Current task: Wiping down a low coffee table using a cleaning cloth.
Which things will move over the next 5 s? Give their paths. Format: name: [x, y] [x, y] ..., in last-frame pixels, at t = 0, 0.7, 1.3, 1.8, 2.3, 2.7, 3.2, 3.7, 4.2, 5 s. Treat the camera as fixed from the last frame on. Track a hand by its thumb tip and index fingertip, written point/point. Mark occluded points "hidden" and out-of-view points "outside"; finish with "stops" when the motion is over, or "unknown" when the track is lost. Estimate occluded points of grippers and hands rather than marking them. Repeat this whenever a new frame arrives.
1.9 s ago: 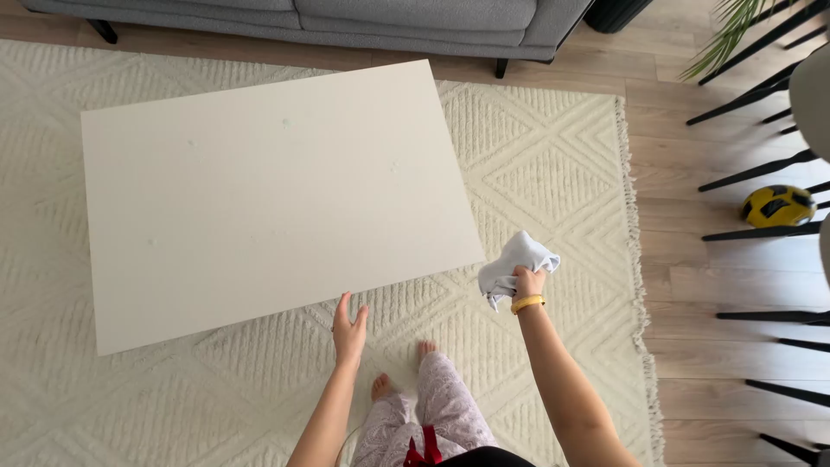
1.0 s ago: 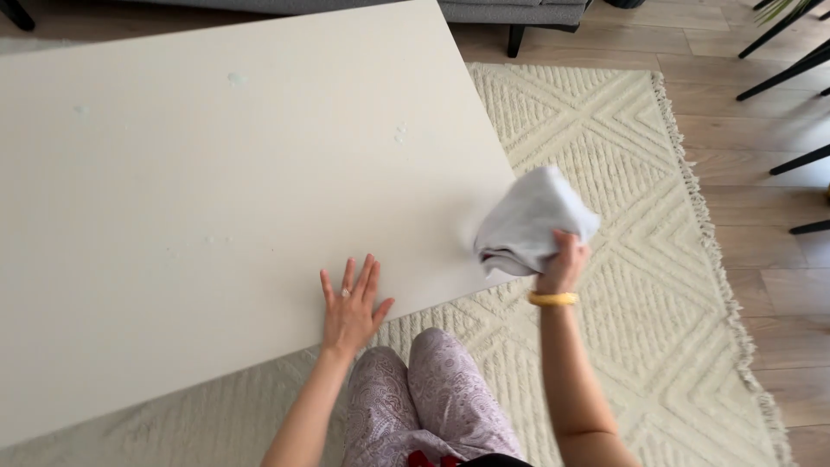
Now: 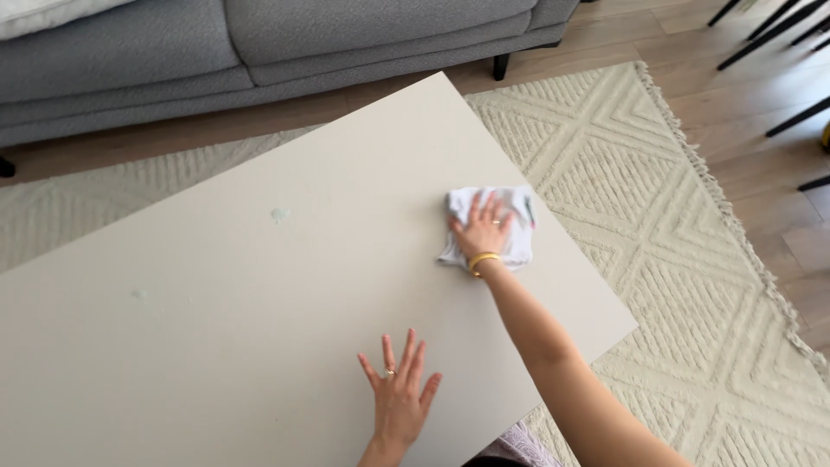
white cleaning cloth: [489, 227] [559, 261] [597, 370] [529, 317] [585, 299] [537, 320] [510, 233] [569, 274] [474, 202] [488, 171]
left hand: [441, 376]/[422, 344] [422, 342]/[395, 307] [422, 347]/[395, 313] [464, 388]/[448, 353] [496, 394]/[465, 346] [491, 379]/[458, 339] [507, 388]/[469, 343] [488, 384]/[463, 329] [478, 393]/[461, 335] [462, 325]/[432, 285]
right hand: [452, 217]/[477, 193] [536, 249]/[546, 225] [584, 384]/[577, 358] [496, 324]/[513, 283] [552, 289]/[564, 261] [514, 351]/[497, 314] [491, 236]/[483, 210] [540, 274]/[545, 245] [449, 202]/[459, 175] [465, 171]/[467, 149]

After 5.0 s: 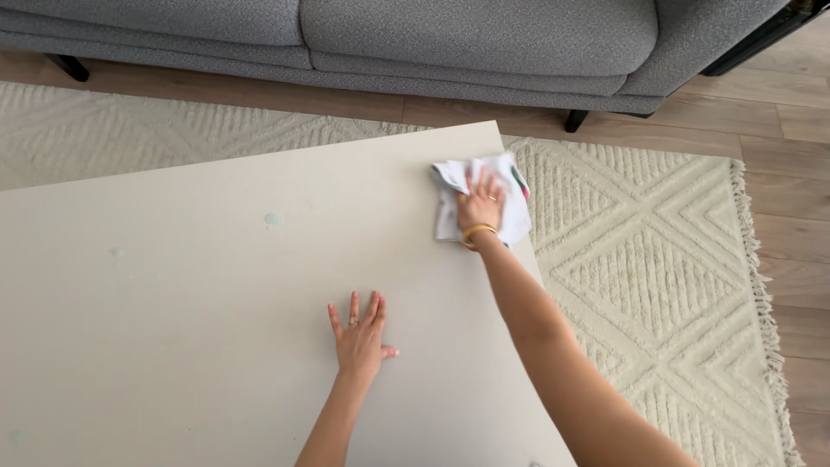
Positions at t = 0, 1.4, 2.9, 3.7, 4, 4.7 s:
white cleaning cloth: [481, 200] [496, 194] [467, 322] [491, 351] [420, 372] [452, 343]
left hand: [395, 351]/[381, 302] [389, 362]/[379, 303] [330, 406]/[295, 372] [317, 453]/[314, 407] [340, 450]/[340, 404] outside/[331, 434]
right hand: [457, 194]/[467, 171] [473, 186]/[480, 162] [440, 331]/[444, 293] [464, 336]/[477, 310] [393, 382]/[386, 348] [422, 345]/[426, 310]

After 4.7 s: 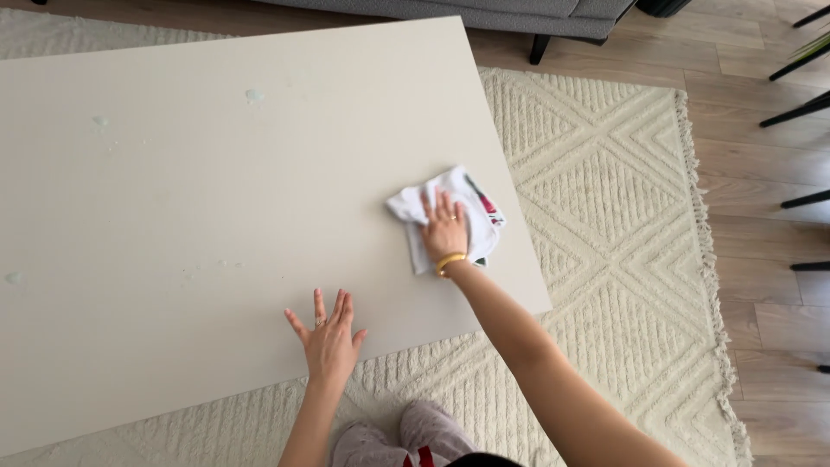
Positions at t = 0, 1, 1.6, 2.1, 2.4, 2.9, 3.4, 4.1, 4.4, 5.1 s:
white cleaning cloth: [447, 219] [448, 299] [399, 304] [371, 232] [426, 305] [330, 232] [401, 218] [408, 195] [351, 174] [402, 153]
left hand: [366, 330]/[346, 295] [312, 359]/[293, 330] [307, 373]/[296, 341] [313, 366]/[300, 350] [310, 362]/[296, 330] [308, 357]/[289, 337] [271, 257]/[255, 245] [269, 272]/[266, 250] [276, 269]/[268, 249] [278, 271]/[265, 251]
right hand: [421, 223]/[423, 192] [430, 308]/[426, 278] [374, 326]/[365, 293] [342, 243]/[342, 208] [403, 319]/[394, 286] [302, 249]/[296, 216] [371, 217]/[380, 188] [382, 197]/[385, 168] [329, 189]/[320, 153] [373, 144]/[384, 119]

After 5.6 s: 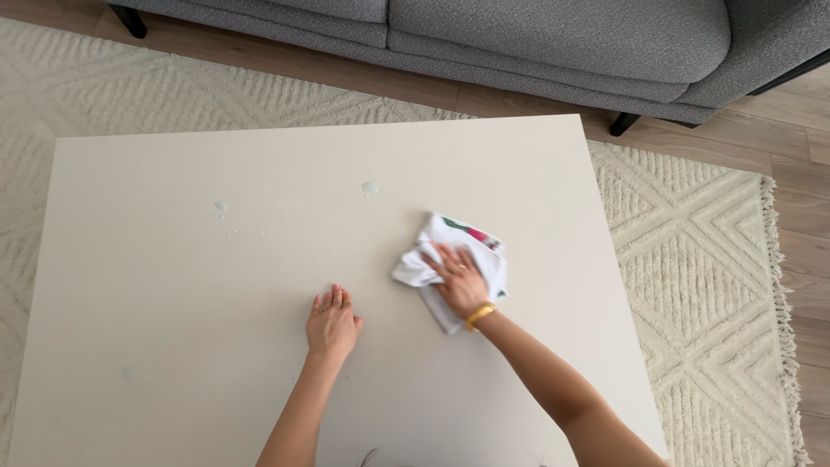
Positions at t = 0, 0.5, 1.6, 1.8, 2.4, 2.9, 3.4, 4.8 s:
white cleaning cloth: [453, 269] [434, 206] [449, 261] [464, 226] [426, 223] [463, 160] [443, 245] [431, 154]
left hand: [352, 318]/[342, 294] [355, 315]/[345, 293] [353, 317]/[345, 292] [355, 318]/[346, 291] [365, 317]/[343, 291] [369, 315]/[351, 287] [361, 317]/[348, 291] [353, 304]/[341, 285]
right hand: [430, 285]/[421, 257] [406, 212]/[407, 184] [431, 275]/[420, 246] [439, 225]/[442, 198] [402, 239]/[393, 210] [433, 151]/[442, 130] [429, 258]/[413, 233] [397, 145]/[410, 124]

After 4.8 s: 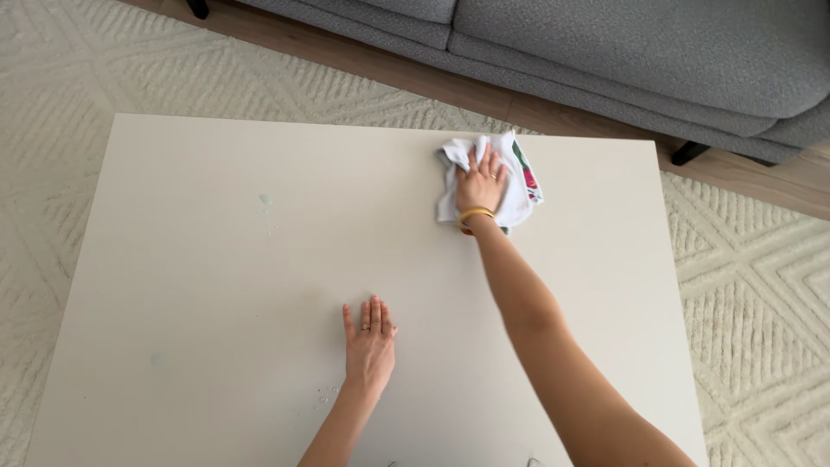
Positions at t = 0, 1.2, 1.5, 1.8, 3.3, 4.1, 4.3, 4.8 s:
white cleaning cloth: [489, 182] [399, 224] [450, 327] [539, 244] [481, 360] [434, 378] [534, 397] [457, 327]
left hand: [395, 329]/[383, 307] [352, 371]/[336, 344] [352, 373]/[337, 347] [353, 373]/[337, 353] [354, 373]/[340, 355] [366, 388]/[358, 365] [359, 409]/[351, 389] [358, 410]/[350, 389]
right hand: [456, 168]/[471, 148] [368, 240]/[365, 209] [429, 334]/[423, 306] [512, 228]/[523, 209] [452, 376]/[447, 345] [403, 398]/[396, 365] [507, 386]/[528, 368] [419, 330]/[428, 300]

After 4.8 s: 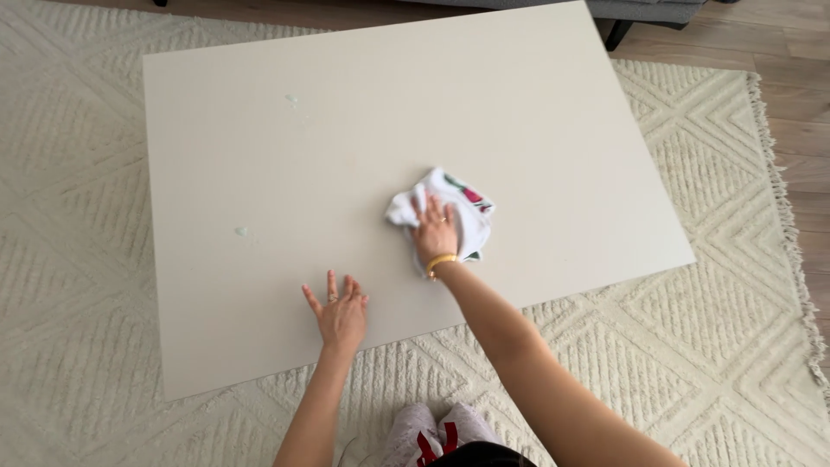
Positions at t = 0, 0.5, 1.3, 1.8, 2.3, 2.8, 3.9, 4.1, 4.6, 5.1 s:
white cleaning cloth: [442, 219] [590, 249] [463, 284] [450, 225] [470, 286] [375, 253] [383, 291] [425, 258] [340, 248] [393, 181]
left hand: [364, 297]/[354, 285] [362, 308]/[345, 298] [346, 311]/[335, 298] [339, 320]/[331, 303] [317, 324]/[302, 309] [308, 329]/[299, 315] [296, 323]/[291, 315] [295, 313]/[287, 303] [289, 323]/[278, 314] [289, 321]/[282, 307]
right hand: [408, 230]/[411, 199] [565, 239]/[574, 221] [452, 294]/[448, 273] [428, 234]/[435, 214] [462, 291]/[462, 263] [347, 274]/[340, 238] [371, 314]/[345, 286] [404, 264]/[400, 235] [319, 269]/[302, 239] [363, 182]/[365, 155]

